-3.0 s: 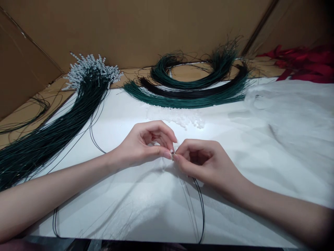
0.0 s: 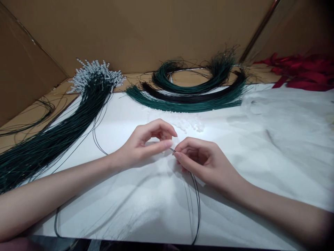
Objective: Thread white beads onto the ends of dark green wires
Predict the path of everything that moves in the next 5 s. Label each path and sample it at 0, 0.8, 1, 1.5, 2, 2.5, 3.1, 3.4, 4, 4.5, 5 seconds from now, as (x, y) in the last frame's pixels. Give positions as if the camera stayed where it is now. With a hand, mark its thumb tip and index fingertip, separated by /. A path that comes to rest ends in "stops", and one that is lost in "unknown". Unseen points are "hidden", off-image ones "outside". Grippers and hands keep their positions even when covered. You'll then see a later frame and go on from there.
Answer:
small white bead: hidden (169, 125) (170, 144) (169, 146) (169, 147) (169, 146) (170, 148) (170, 148) (171, 150) stops
left hand: (171, 142)/(175, 136) (166, 124)/(168, 127) (171, 142)/(169, 139) (170, 147)/(169, 139) (170, 148)/(169, 140) (170, 148)/(169, 140) (171, 151)/(170, 140) (173, 152)/(170, 141) (173, 152)/(170, 142) (171, 148)/(172, 141) (165, 142)/(168, 136)

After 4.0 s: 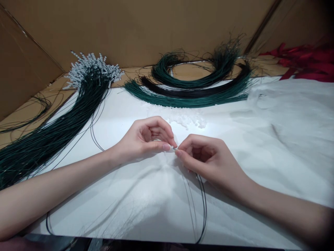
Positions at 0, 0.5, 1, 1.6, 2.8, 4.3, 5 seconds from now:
small white bead: (172, 147) (173, 146) (174, 147) (174, 148) (176, 153) hidden hidden
small white bead: hidden hidden hidden hidden hidden (173, 122) (170, 140)
left hand: (174, 149)/(170, 139) (171, 145)/(173, 138) (166, 139)/(168, 132) (168, 143)/(171, 135) (173, 156)/(179, 145) (171, 121)/(171, 123) (172, 143)/(169, 135)
right hand: (176, 153)/(181, 161) (177, 153)/(180, 161) (172, 157)/(177, 157) (170, 156)/(181, 153) (170, 159)/(180, 153) (174, 155)/(179, 156) (171, 155)/(182, 155)

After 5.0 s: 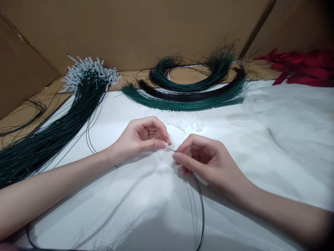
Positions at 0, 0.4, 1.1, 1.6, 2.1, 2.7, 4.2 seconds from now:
small white bead: (166, 145) (167, 151) (167, 154) (168, 155) (168, 156) (172, 159) (172, 154)
left hand: (169, 148)/(166, 140) (168, 154)/(166, 142) (170, 156)/(170, 145) (170, 157)/(170, 146) (171, 158)/(172, 148) (172, 160)/(177, 148) (170, 156)/(175, 140)
right hand: (168, 160)/(179, 160) (171, 160)/(179, 165) (172, 161)/(180, 166) (173, 164)/(180, 168) (175, 166)/(183, 170) (177, 165)/(184, 171) (169, 162)/(179, 163)

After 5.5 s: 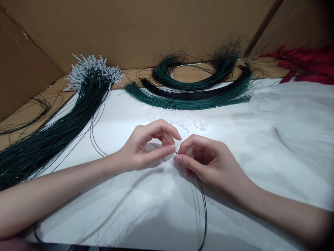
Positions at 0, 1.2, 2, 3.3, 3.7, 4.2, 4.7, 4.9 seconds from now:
pair of dark green wires: (206, 208) (210, 210) (211, 210) stops
small white bead: hidden (174, 146) (173, 149) (173, 149) (173, 150) (175, 150) stops
left hand: (175, 150)/(179, 141) (176, 149)/(172, 139) (176, 152)/(175, 138) (175, 152)/(175, 139) (175, 153)/(175, 139) (177, 153)/(176, 142) (178, 154)/(176, 146) (177, 156)/(177, 148)

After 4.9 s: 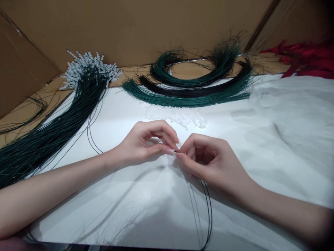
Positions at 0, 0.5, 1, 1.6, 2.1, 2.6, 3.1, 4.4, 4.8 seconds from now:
small white bead: hidden hidden hidden hidden hidden hidden (175, 122) (175, 145) (175, 145)
left hand: (175, 154)/(176, 146) (175, 155)/(176, 146) (174, 155)/(179, 148) (175, 152)/(178, 144) (173, 152)/(181, 146) (171, 150)/(178, 140) (174, 120)/(171, 121) (177, 147)/(176, 140) (177, 147)/(176, 140)
right hand: (177, 157)/(184, 162) (176, 158)/(183, 163) (180, 159)/(184, 165) (175, 157)/(182, 158) (172, 159)/(179, 152) (173, 156)/(179, 157) (174, 155)/(176, 156) (177, 151)/(182, 153) (177, 153)/(182, 153)

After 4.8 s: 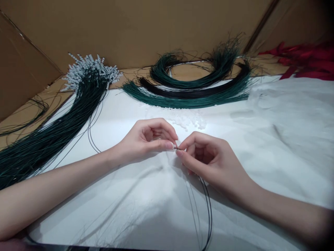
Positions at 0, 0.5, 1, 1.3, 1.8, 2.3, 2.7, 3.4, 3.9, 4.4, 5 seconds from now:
small white bead: (175, 146) (175, 147) (176, 148) (176, 149) (175, 149) (176, 150) (175, 151) (175, 150) (176, 150) (176, 152) (177, 153)
left hand: (176, 148)/(175, 141) (176, 151)/(175, 144) (174, 152)/(177, 145) (175, 152)/(178, 145) (175, 152)/(178, 144) (174, 152)/(177, 142) (175, 153)/(178, 143) (175, 153)/(177, 141) (175, 152)/(177, 143) (174, 154)/(178, 144) (173, 150)/(180, 141)
right hand: (177, 154)/(181, 154) (178, 154)/(181, 155) (179, 156)/(181, 157) (177, 155)/(180, 154) (177, 156)/(181, 156) (176, 156)/(181, 158) (176, 156)/(181, 158) (175, 157)/(181, 159) (175, 157)/(182, 158) (173, 157)/(186, 161) (171, 163)/(183, 157)

